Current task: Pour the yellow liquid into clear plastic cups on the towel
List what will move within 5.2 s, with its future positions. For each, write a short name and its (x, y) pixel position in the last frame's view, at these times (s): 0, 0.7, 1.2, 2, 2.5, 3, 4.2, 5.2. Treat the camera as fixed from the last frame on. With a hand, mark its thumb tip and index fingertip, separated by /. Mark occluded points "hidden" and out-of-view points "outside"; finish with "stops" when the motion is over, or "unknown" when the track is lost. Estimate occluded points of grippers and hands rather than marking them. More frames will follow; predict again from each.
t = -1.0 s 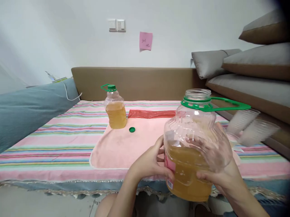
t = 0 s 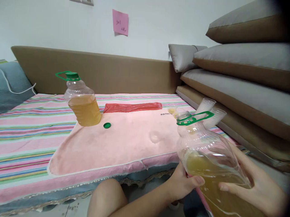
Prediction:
large uncapped plastic bottle with green handle: (212, 169) (212, 174) (209, 174) (210, 175) (209, 175) (209, 175) stops
left hand: (206, 180)/(212, 163) (192, 172)/(202, 166) (189, 168)/(198, 165) (187, 169)/(199, 167) (184, 169)/(198, 166) (183, 167)/(198, 166) (182, 165)/(200, 164) (183, 164)/(201, 163)
right hand: (215, 176)/(222, 139) (205, 169)/(204, 135) (199, 166)/(198, 134) (197, 165)/(195, 136) (195, 165)/(193, 136) (193, 163)/(191, 136) (194, 162)/(191, 135) (194, 161)/(191, 135)

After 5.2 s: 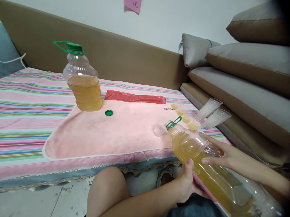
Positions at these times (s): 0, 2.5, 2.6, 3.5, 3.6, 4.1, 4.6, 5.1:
large uncapped plastic bottle with green handle: (213, 169) (214, 168) (214, 168) (205, 157) (201, 152) (143, 125) (88, 103) (69, 108)

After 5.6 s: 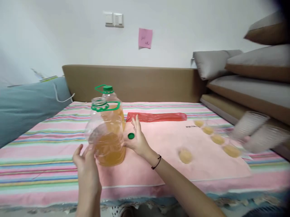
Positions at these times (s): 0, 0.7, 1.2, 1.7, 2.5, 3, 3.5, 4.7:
clear plastic cup: (186, 155) (186, 155) (186, 155) (186, 155) (186, 155) (186, 155) (186, 155) (190, 124)
left hand: (92, 143)/(83, 143) (139, 141)/(123, 128) (184, 156)/(178, 143) (190, 122)/(190, 119) (208, 121)/(202, 108) (198, 119)/(194, 117) (193, 155)/(179, 140) (195, 127)/(189, 122)
right hand: (120, 146)/(137, 114) (202, 150)/(199, 142) (194, 160)/(191, 143) (207, 162)/(199, 149) (206, 165)/(197, 149) (210, 162)/(203, 148) (208, 161)/(200, 149) (213, 160)/(205, 148)

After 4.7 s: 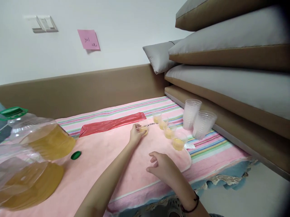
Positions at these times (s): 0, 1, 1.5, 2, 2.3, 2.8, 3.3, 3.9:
clear plastic cup: (143, 128) (145, 129) (145, 129) (145, 129) (145, 129) (145, 129) (145, 128) (152, 118)
clear plastic cup: (157, 118) (159, 116) (152, 108) (141, 145) (138, 154) (135, 153) stops
left hand: (146, 130)/(140, 126) (157, 118)/(163, 112) (149, 111)/(157, 105) (134, 150)/(146, 139) (133, 164)/(144, 151) (140, 132)/(136, 127) (146, 132)/(144, 125) (154, 119)/(152, 115)
right hand: (149, 170)/(149, 154) (141, 174)/(142, 155) (144, 173)/(145, 155) (155, 165)/(156, 152) (154, 165)/(156, 152) (154, 163)/(157, 150) (153, 163)/(155, 150) (151, 169)/(152, 154)

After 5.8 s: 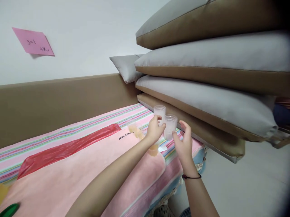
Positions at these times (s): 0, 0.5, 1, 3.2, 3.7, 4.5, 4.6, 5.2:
clear plastic cup: (110, 179) (110, 179) (110, 179) (110, 179) (110, 179) (109, 184) (108, 183) (104, 185)
clear plastic cup: hidden hidden hidden (72, 205) (76, 211) (79, 215) (81, 215) outside
stack of clear plastic cups: (170, 127) (170, 126) (169, 125) (171, 128) (168, 135) stops
left hand: (164, 124)/(163, 119) (164, 125)/(164, 118) (163, 125)/(162, 117) (77, 210)/(52, 199) outside/(63, 198) outside/(74, 205) outside/(77, 206) outside/(81, 206)
right hand: (175, 131)/(180, 122) (171, 130)/(181, 117) (170, 130)/(180, 117) (165, 136)/(169, 132) (165, 138)/(178, 126) (101, 194)/(109, 172) (101, 194)/(109, 170) (99, 201)/(103, 172)

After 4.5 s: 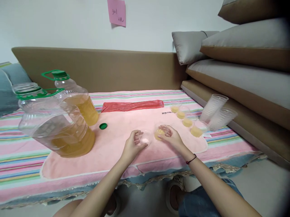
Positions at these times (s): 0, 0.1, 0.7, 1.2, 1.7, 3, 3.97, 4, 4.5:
clear plastic cup: (160, 133) (160, 132) (161, 131) (161, 131) (160, 132) (159, 132) (172, 131) stops
clear plastic cup: (145, 139) (145, 139) (147, 141) (148, 143) (148, 143) (149, 143) (147, 137) stops
left hand: (148, 144)/(141, 133) (147, 145)/(142, 134) (150, 147)/(145, 135) (151, 149)/(146, 136) (151, 149)/(147, 137) (151, 149)/(147, 136) (150, 143)/(144, 132) stops
right hand: (158, 135)/(160, 126) (158, 134)/(161, 124) (157, 137)/(160, 123) (160, 136)/(160, 123) (162, 137)/(159, 123) (163, 137)/(159, 123) (169, 132)/(173, 124) (169, 132)/(173, 124) (184, 114)/(188, 107)

